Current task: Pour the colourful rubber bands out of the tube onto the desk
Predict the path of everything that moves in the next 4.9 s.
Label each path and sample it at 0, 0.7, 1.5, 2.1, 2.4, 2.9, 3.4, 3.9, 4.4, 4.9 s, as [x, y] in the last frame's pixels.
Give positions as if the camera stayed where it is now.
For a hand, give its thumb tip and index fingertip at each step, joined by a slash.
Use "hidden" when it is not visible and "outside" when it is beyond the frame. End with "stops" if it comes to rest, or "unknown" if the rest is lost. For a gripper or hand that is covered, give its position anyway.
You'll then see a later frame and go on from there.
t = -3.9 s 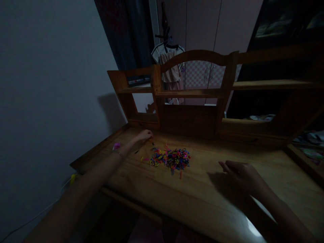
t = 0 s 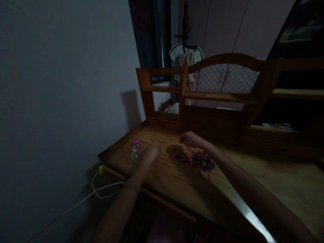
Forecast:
clear plastic tube with pink cap: [135, 150] [135, 150] [135, 150] [135, 150] [135, 150] [139, 149] [180, 150] [234, 153] [234, 157] [228, 155]
left hand: [159, 148]/[163, 149] [184, 160]/[189, 158] [188, 183]/[197, 183] [171, 172]/[177, 169] [188, 175]/[197, 170] [147, 149]/[141, 145] unknown
right hand: [185, 143]/[180, 144] [193, 143]/[187, 142] [222, 167]/[213, 170] [216, 174]/[203, 172] [218, 174]/[208, 174] [208, 180]/[197, 176] [210, 176]/[202, 166] [233, 155]/[227, 154] [232, 158]/[231, 152] [237, 155]/[236, 148]

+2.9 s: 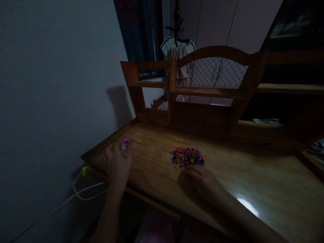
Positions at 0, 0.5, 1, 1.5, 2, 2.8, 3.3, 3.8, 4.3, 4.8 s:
clear plastic tube with pink cap: [125, 148] [168, 148] [220, 149] [221, 152] [216, 150] [227, 150] stops
right hand: [195, 177]/[184, 174] [195, 173]/[188, 164] [218, 152]/[213, 150] [219, 154]/[219, 148] [224, 151]/[224, 144] [225, 156]/[226, 144] [226, 153]/[231, 142] [208, 164]/[206, 148] [199, 171]/[199, 150] [208, 165]/[201, 153]

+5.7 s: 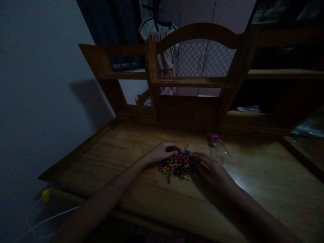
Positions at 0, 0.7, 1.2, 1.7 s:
left hand: [178, 153]/[182, 152] [180, 151]/[182, 151] [190, 165]/[193, 160] [189, 165]/[188, 162]
right hand: [199, 165]/[190, 156] [197, 163]/[196, 164] [193, 164]/[192, 163] [195, 162]/[194, 161]

